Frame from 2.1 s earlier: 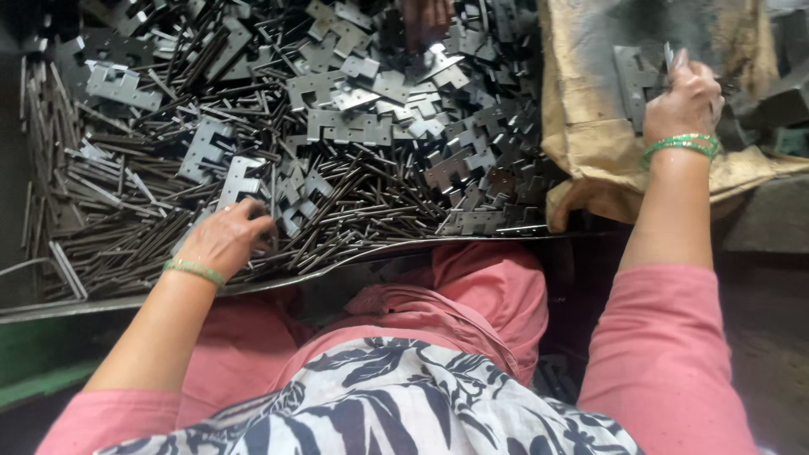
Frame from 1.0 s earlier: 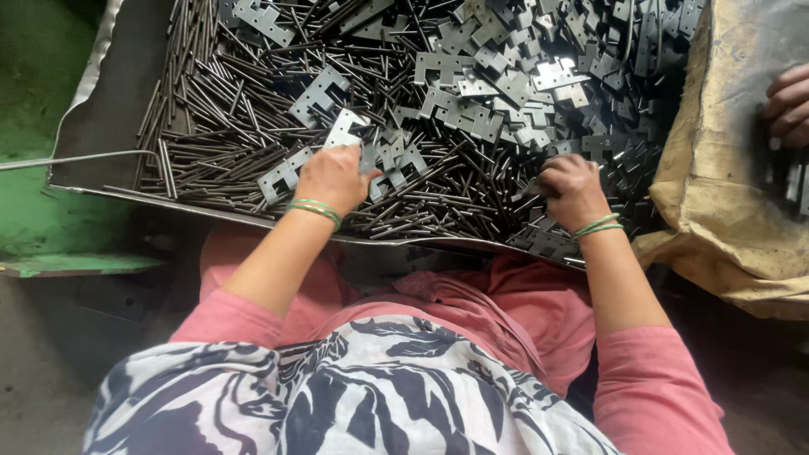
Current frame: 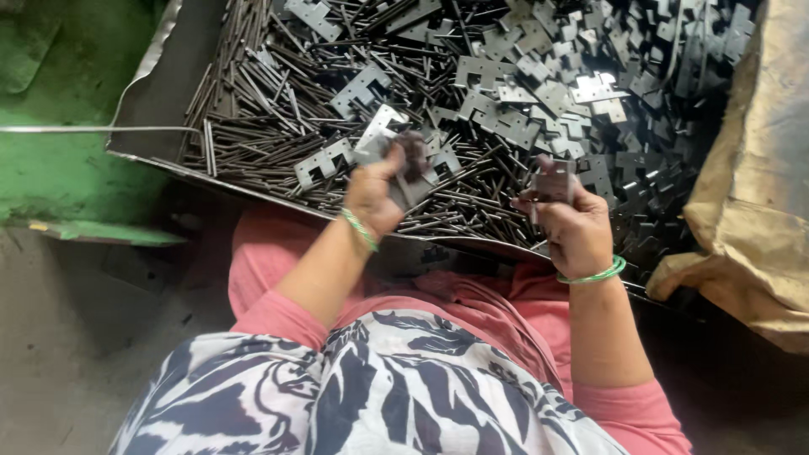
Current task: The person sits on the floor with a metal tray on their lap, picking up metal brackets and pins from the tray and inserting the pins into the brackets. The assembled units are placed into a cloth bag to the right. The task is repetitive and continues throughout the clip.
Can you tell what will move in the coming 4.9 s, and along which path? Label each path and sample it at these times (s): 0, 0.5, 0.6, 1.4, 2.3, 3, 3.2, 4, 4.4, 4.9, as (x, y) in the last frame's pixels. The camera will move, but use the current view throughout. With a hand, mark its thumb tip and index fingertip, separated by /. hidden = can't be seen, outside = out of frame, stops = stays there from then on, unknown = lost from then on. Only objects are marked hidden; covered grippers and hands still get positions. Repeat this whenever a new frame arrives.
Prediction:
notched steel hinge bracket: (398, 174) (503, 185) (600, 175) outside outside hidden hidden hidden hidden hidden
notched steel hinge bracket: (554, 183) (513, 184) (599, 174) outside hidden hidden hidden hidden hidden hidden
notched steel hinge bracket: hidden hidden hidden (378, 161) (503, 206) (422, 138) (441, 175) outside outside outside
notched steel hinge bracket: hidden hidden hidden hidden (574, 216) (584, 225) (590, 185) outside outside outside
shiny steel hinge bracket: (379, 130) (379, 130) (379, 130) (379, 130) (379, 130) (379, 130) (379, 130) (385, 124) (413, 165) (411, 115)
left hand: (396, 144)/(408, 141) (436, 200)/(449, 187) (390, 158)/(383, 140) (370, 167)/(366, 162) (482, 199)/(484, 196) (425, 130)/(433, 136) (448, 152)/(461, 147) (365, 153)/(368, 150) (419, 189)/(418, 171) (442, 123)/(438, 121)
right hand: (542, 202)/(541, 161) (538, 215)/(541, 175) (617, 202)/(625, 167) (577, 211)/(562, 191) (585, 229)/(586, 209) (587, 227)/(595, 211) (580, 219)/(592, 188) outside (660, 163)/(647, 142) (585, 162)/(574, 135)

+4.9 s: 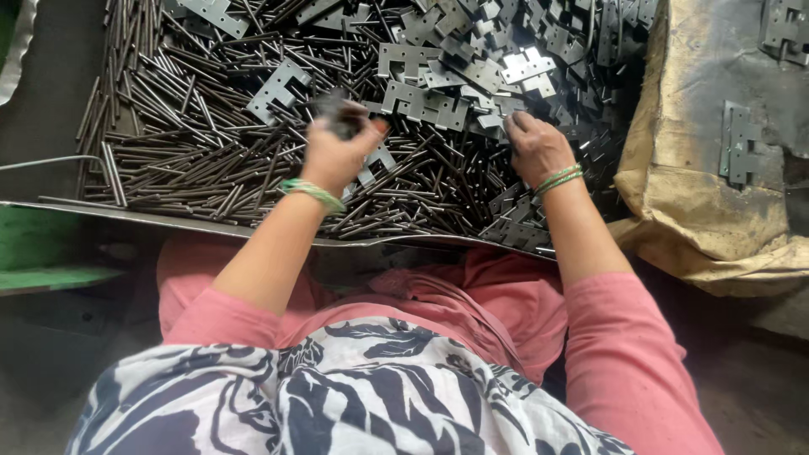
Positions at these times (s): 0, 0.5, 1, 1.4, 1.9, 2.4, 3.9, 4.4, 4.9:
shiny steel hinge bracket: (339, 116) (439, 138) (423, 190) (699, 124) (751, 149) (751, 149) (751, 149) (751, 149) hidden
notched steel hinge bracket: (511, 114) (575, 172) (435, 195) (704, 126) (763, 153) (763, 153) (763, 153) (763, 153) hidden
notched steel hinge bracket: hidden hidden hidden hidden (356, 146) (364, 170) (400, 205) (457, 187) (706, 128)
notched steel hinge bracket: hidden hidden hidden hidden hidden (517, 153) (472, 185) (472, 184) (719, 129)
left hand: (372, 122)/(368, 119) (424, 149)/(426, 136) (429, 170)/(443, 176) (396, 162)/(379, 126) (342, 144)/(348, 135) (374, 160)/(375, 151) (381, 145)/(422, 151) (417, 192)/(423, 169) (357, 205)/(356, 170)
right hand: (521, 143)/(507, 117) (605, 150)/(596, 152) (441, 214)/(444, 163) (667, 149)/(693, 114) (660, 120)/(655, 109) (513, 167)/(527, 149) (455, 193)/(470, 155) (494, 196)/(484, 158) (703, 158)/(738, 124)

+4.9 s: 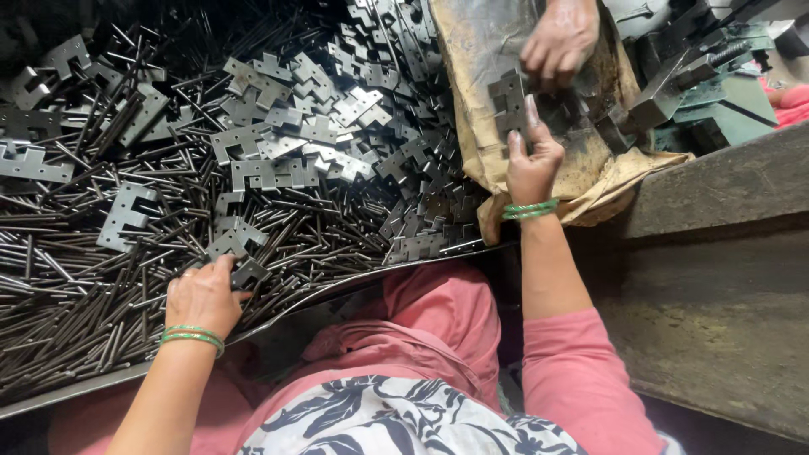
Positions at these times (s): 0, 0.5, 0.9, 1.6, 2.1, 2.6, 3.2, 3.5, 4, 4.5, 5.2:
notched steel hinge bracket: (514, 102) (524, 104) (531, 104) hidden hidden hidden hidden hidden hidden hidden hidden
notched steel hinge bracket: (248, 273) (116, 293) (234, 298) (303, 269) (307, 283) (310, 258) (289, 271) (345, 247) (499, 107) (527, 118) (527, 118)
notched steel hinge bracket: hidden hidden (393, 144) (368, 245) (378, 254) (383, 233) (331, 236) (357, 237) (503, 107) (537, 117) (537, 117)
notched steel hinge bracket: hidden hidden hidden hidden hidden hidden hidden hidden (277, 271) (206, 214) (302, 269)
left hand: (246, 292)/(229, 260) (112, 290)/(105, 271) (247, 299)/(240, 292) (293, 271)/(293, 266) (292, 285)/(295, 284) (306, 273)/(311, 261) (285, 239)/(313, 228) (362, 263)/(344, 224) (288, 289)/(279, 262) (210, 246)/(195, 220) (281, 268)/(282, 264)
right hand: (515, 130)/(522, 96) (502, 104)/(504, 75) (404, 169)/(398, 147) (386, 243)/(380, 228) (394, 249)/(388, 238) (403, 237)/(404, 219) (359, 261)/(346, 232) (384, 247)/(374, 215) (518, 136)/(518, 99) (410, 163)/(398, 148) (387, 187)/(373, 183)

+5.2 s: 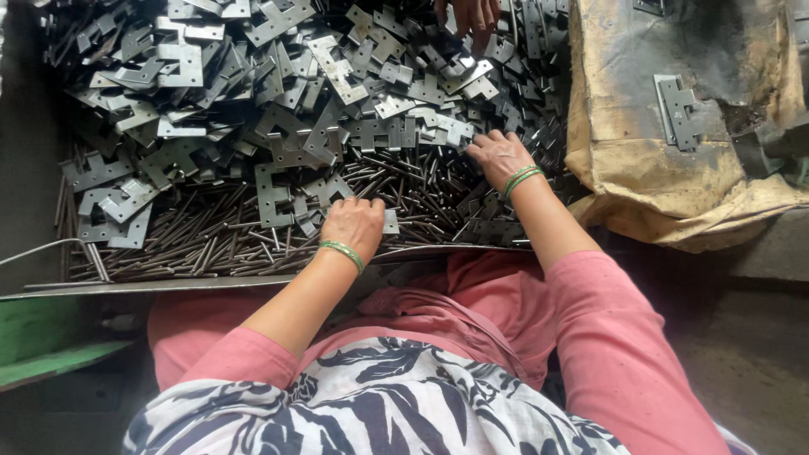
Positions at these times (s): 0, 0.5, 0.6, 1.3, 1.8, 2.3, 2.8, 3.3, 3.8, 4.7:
notched steel hinge bracket: (387, 222) (332, 203) (346, 211) (456, 205) (521, 160) (663, 119) (683, 123) hidden hidden hidden
notched steel hinge bracket: (470, 144) (483, 179) (458, 179) (468, 200) (534, 159) (673, 124) (694, 125) hidden hidden hidden
notched steel hinge bracket: hidden hidden hidden hidden hidden (344, 224) (346, 224) (316, 210) (210, 174) (357, 195)
notched steel hinge bracket: hidden hidden hidden hidden hidden hidden (483, 201) (482, 213) (471, 172) (484, 193)
left hand: (371, 217)/(372, 213) (354, 193)/(358, 185) (362, 205)/(368, 185) (348, 204)/(324, 178) (283, 215)/(290, 202) (330, 223)/(325, 185) (339, 213)/(328, 199) (299, 209)/(295, 194) (256, 192)/(241, 138) (380, 182)/(385, 174)
right hand: (485, 161)/(472, 153) (485, 166)/(486, 150) (467, 180)/(467, 149) (469, 213)/(463, 180) (547, 177)/(555, 139) (626, 141)/(634, 94) (499, 225)/(483, 208) (501, 223)/(491, 208) (488, 179)/(477, 170) (491, 211)/(496, 179)

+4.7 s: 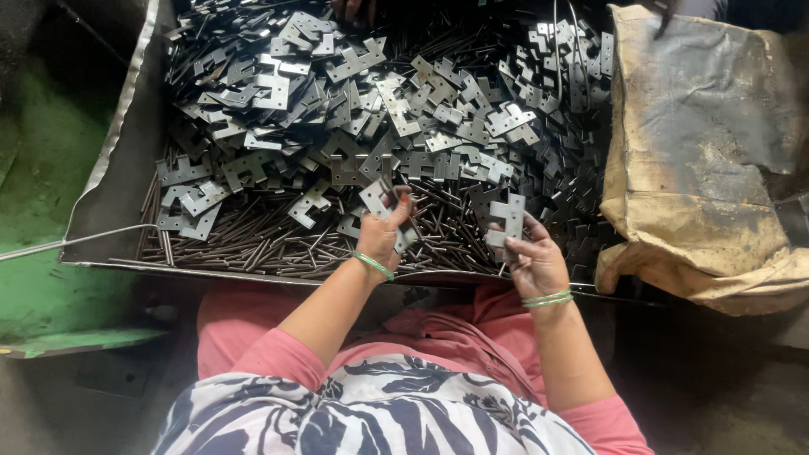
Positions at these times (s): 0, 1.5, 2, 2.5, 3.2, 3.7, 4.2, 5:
notched steel hinge bracket: (388, 212) (682, 159) (682, 159) (682, 159) (682, 159) (682, 159) (682, 159) hidden
notched steel hinge bracket: (506, 220) (698, 162) (698, 162) (698, 162) (698, 162) (698, 162) hidden hidden
notched steel hinge bracket: hidden (347, 170) (405, 236) (354, 208) (466, 214) (726, 136) (708, 169) (708, 169)
notched steel hinge bracket: hidden (471, 202) (479, 204) (533, 227) (477, 209) (730, 137) (718, 171) (718, 171)
notched steel hinge bracket: hidden hidden hidden hidden hidden (311, 197) (354, 174) (367, 242)
notched steel hinge bracket: hidden hidden hidden hidden hidden hidden (497, 214) (464, 215)
left hand: (409, 205)/(415, 198) (329, 198)/(322, 169) (394, 235)/(396, 225) (377, 209)/(380, 210) (362, 205)/(343, 182) (302, 214)/(294, 200) (325, 219)/(321, 186) (355, 252)/(355, 242)
right hand: (511, 240)/(517, 211) (483, 210)/(495, 180) (481, 207)/(488, 201) (553, 207)/(527, 196) (487, 233)/(489, 196) (717, 180)/(732, 138) (504, 230)/(494, 206) (478, 215)/(480, 204)

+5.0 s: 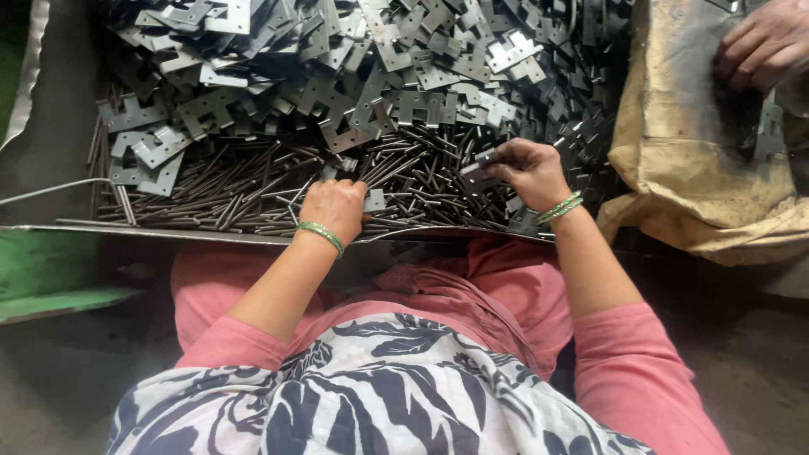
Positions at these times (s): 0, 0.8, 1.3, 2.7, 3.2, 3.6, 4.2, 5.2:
notched steel hinge bracket: (372, 200) (335, 180) (479, 156) (734, 113) (734, 113) (734, 113) (734, 113) hidden
notched steel hinge bracket: (480, 172) (469, 166) (489, 155) (745, 117) (745, 117) (745, 117) (745, 117) hidden
notched steel hinge bracket: hidden hidden hidden (281, 130) (382, 197) (371, 193) (519, 143) (752, 126)
notched steel hinge bracket: hidden hidden hidden (474, 183) (491, 174) (477, 169) (531, 145) (765, 130)
left hand: (356, 209)/(357, 198) (350, 163)/(362, 153) (408, 172)/(412, 148) (291, 165)/(281, 125) (374, 212)/(375, 194) (376, 170)/(395, 161) (383, 190)/(369, 144) (366, 185)/(364, 170)
right hand: (492, 170)/(495, 158) (473, 182)/(478, 138) (492, 175)/(500, 136) (483, 177)/(483, 155) (511, 187)/(518, 166) (485, 189)/(488, 157) (540, 160)/(537, 126) (477, 132)/(485, 90)

